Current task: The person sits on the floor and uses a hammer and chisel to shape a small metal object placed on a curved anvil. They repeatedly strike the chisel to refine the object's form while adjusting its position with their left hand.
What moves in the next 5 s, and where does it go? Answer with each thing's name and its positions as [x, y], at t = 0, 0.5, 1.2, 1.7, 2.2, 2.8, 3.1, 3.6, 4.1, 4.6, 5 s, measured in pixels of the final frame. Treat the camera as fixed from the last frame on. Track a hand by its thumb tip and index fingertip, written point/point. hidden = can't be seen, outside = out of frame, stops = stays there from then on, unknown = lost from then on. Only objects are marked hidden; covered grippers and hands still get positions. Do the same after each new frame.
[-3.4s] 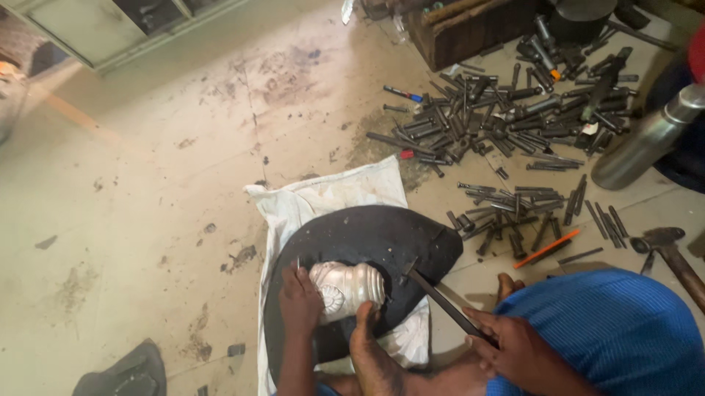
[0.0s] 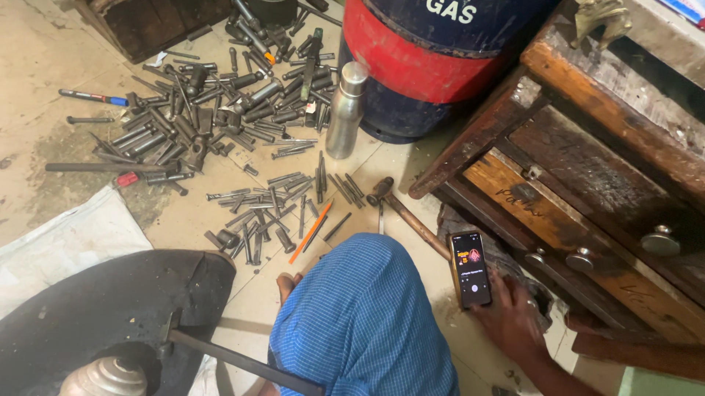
long dark-handled hammer: [237, 361] [237, 361] [237, 361] [220, 352] [207, 344] [189, 310] [212, 320] outside outside outside [19, 377]
right hand: [472, 310]/[497, 269] [462, 290]/[478, 249] [343, 287]/[338, 243] outside [244, 332]/[231, 297] [270, 318]/[253, 295] [278, 325]/[271, 302] [192, 384]/[163, 342] [165, 360]/[136, 322] [194, 376]/[155, 356] [193, 356]/[156, 341]

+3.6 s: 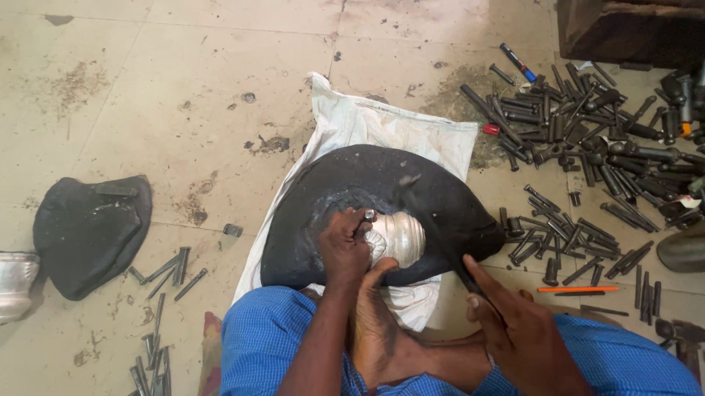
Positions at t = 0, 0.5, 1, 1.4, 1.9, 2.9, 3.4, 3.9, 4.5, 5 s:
long dark-handled hammer: [449, 253] [480, 207] [428, 236] [467, 213] [433, 246] [459, 245] [443, 259] [513, 255] [477, 277] [460, 273]
short steel punch with a flared head: [366, 219] [370, 217] [373, 217] [375, 215] [376, 215] [380, 220] [380, 223] [383, 226] [381, 219] [388, 223]
left hand: [368, 224]/[368, 210] [373, 219]/[373, 207] [372, 223]/[376, 212] [375, 219]/[377, 207] [375, 218]/[378, 206] [373, 221]/[383, 210] [369, 226]/[382, 213] [367, 229]/[382, 216] [376, 228]/[383, 212] [383, 229]/[387, 216]
right hand: [473, 308]/[475, 263] [502, 284]/[509, 243] [469, 303]/[463, 264] [503, 297]/[499, 264] [468, 324]/[467, 281] [489, 324]/[493, 291] [473, 341]/[470, 319] [511, 332]/[529, 303] [483, 332]/[492, 298] [464, 325]/[471, 289]

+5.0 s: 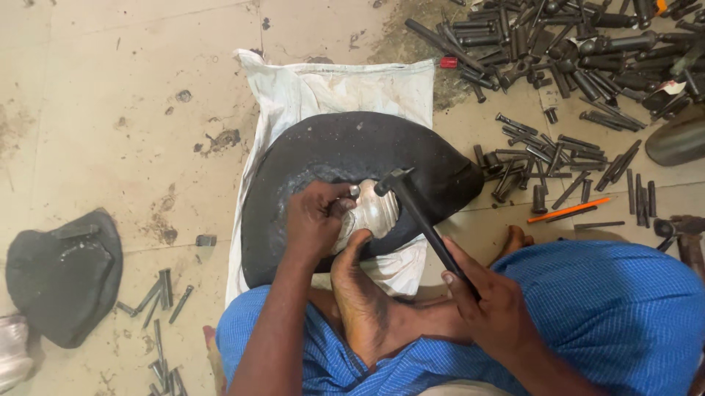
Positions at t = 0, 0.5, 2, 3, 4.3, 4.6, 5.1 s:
long dark-handled hammer: [430, 231] [416, 215] [467, 155] [445, 222] [408, 178] [400, 140] [398, 137]
short steel punch with a flared head: [351, 195] [349, 193] [347, 183] [313, 188] [315, 176] [315, 181] [314, 190]
left hand: [349, 202]/[349, 188] [349, 198]/[350, 183] [337, 188]/[344, 175] [315, 195]/[317, 183] [319, 185]/[321, 172] [318, 190]/[321, 177] [314, 197]/[317, 185]
right hand: [449, 279]/[449, 241] [447, 276]/[444, 244] [472, 229]/[485, 186] [459, 277]/[462, 232] [441, 248]/[438, 200] [460, 221]/[448, 173] [434, 224]/[428, 170]

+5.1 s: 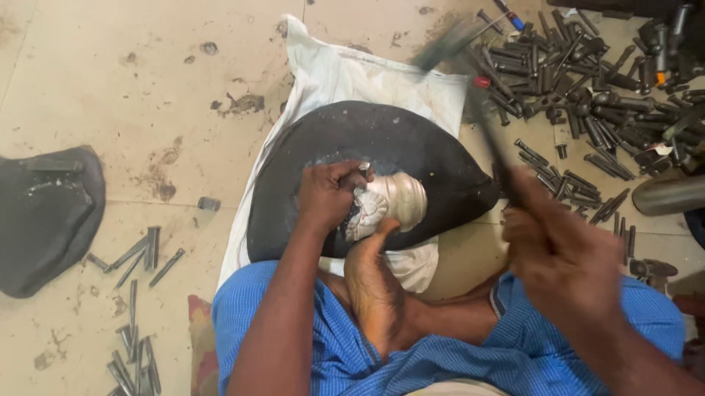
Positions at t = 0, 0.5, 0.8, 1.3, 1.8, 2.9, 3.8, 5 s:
long dark-handled hammer: [490, 132] [433, 179] [465, 147] [441, 164] [481, 138] [452, 179] [434, 193] [529, 145]
short steel punch with a flared head: [361, 172] [360, 175] [359, 174] [362, 172] [367, 165] [372, 158] [370, 168] [318, 135]
left hand: [360, 178]/[365, 167] [359, 182]/[365, 171] [360, 182]/[366, 171] [360, 179]/[366, 166] [364, 171]/[371, 159] [371, 166]/[374, 154] [364, 177]/[371, 164] [334, 144]/[335, 133]
right hand: [507, 221]/[513, 169] [473, 237]/[470, 197] [479, 229]/[470, 192] [484, 228]/[481, 189] [498, 223]/[494, 194] [478, 225]/[475, 187] [488, 244]/[487, 209] [526, 236]/[542, 195]

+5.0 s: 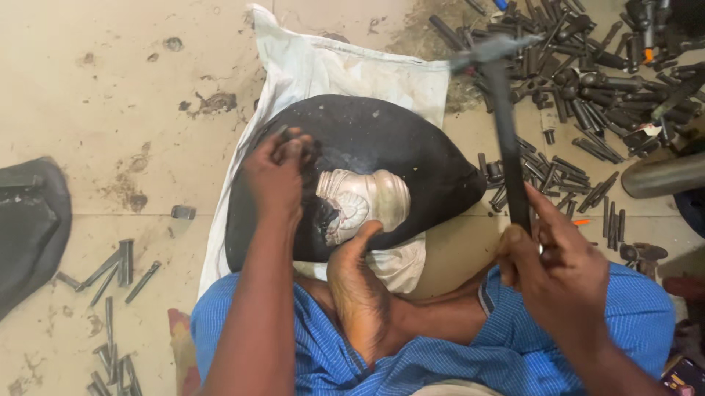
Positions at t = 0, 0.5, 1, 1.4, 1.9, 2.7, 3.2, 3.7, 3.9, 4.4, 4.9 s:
long dark-handled hammer: [507, 137] [464, 211] [461, 192] [563, 118] [508, 137] [420, 181] [505, 112] [431, 170] [494, 122] [460, 136] [509, 142]
short steel punch with a flared head: [285, 135] [332, 176] [344, 181] [337, 176] [340, 177] [341, 168] [342, 161] [344, 156] [345, 154] [351, 151] [319, 140]
left hand: [303, 144]/[304, 131] [336, 182]/[333, 172] [341, 185]/[341, 173] [341, 182]/[340, 169] [339, 182]/[342, 170] [346, 172]/[347, 163] [345, 168]/[346, 156] [346, 164]/[350, 156] [346, 162]/[348, 152] [351, 160]/[349, 148] [328, 148]/[330, 134]
right hand: [507, 236]/[523, 190] [489, 265]/[491, 220] [483, 254]/[476, 221] [571, 233]/[586, 189] [509, 245]/[518, 205] [468, 240]/[461, 197] [501, 200]/[511, 162] [467, 223]/[462, 182] [489, 199]/[494, 156] [488, 187]/[489, 153] [520, 220]/[535, 168]

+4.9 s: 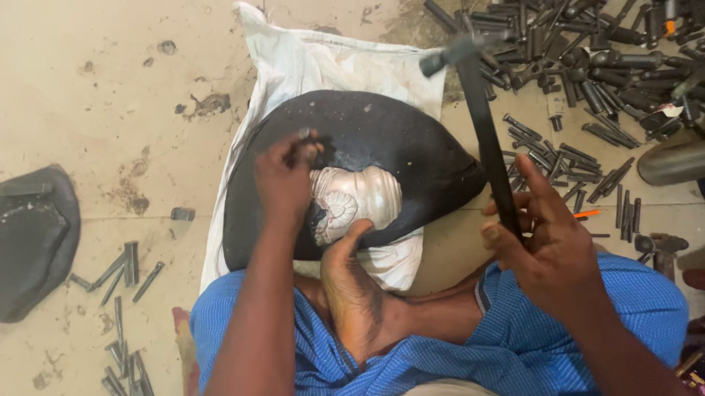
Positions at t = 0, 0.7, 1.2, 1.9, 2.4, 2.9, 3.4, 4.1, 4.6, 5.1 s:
long dark-handled hammer: [487, 137] [446, 158] [412, 176] [455, 157] [420, 193] [517, 167] [431, 202] [478, 205] [487, 200] [417, 205]
short steel punch with a flared head: [301, 141] [326, 180] [326, 176] [335, 175] [340, 176] [348, 178] [355, 182] [361, 190] [336, 162] [346, 175]
left hand: [310, 149]/[312, 135] [329, 184]/[322, 177] [334, 174]/[327, 170] [337, 179]/[338, 168] [343, 181]/[344, 168] [344, 180]/[347, 167] [346, 184]/[355, 174] [348, 196]/[359, 180] [338, 166]/[340, 158] [346, 178]/[347, 165]
right hand: [498, 219]/[515, 164] [466, 231]/[451, 203] [453, 229]/[443, 189] [476, 230]/[484, 187] [467, 253]/[465, 216] [499, 261]/[515, 226] [466, 267]/[470, 242] [495, 276]/[507, 246] [486, 269]/[500, 228] [451, 269]/[451, 225]

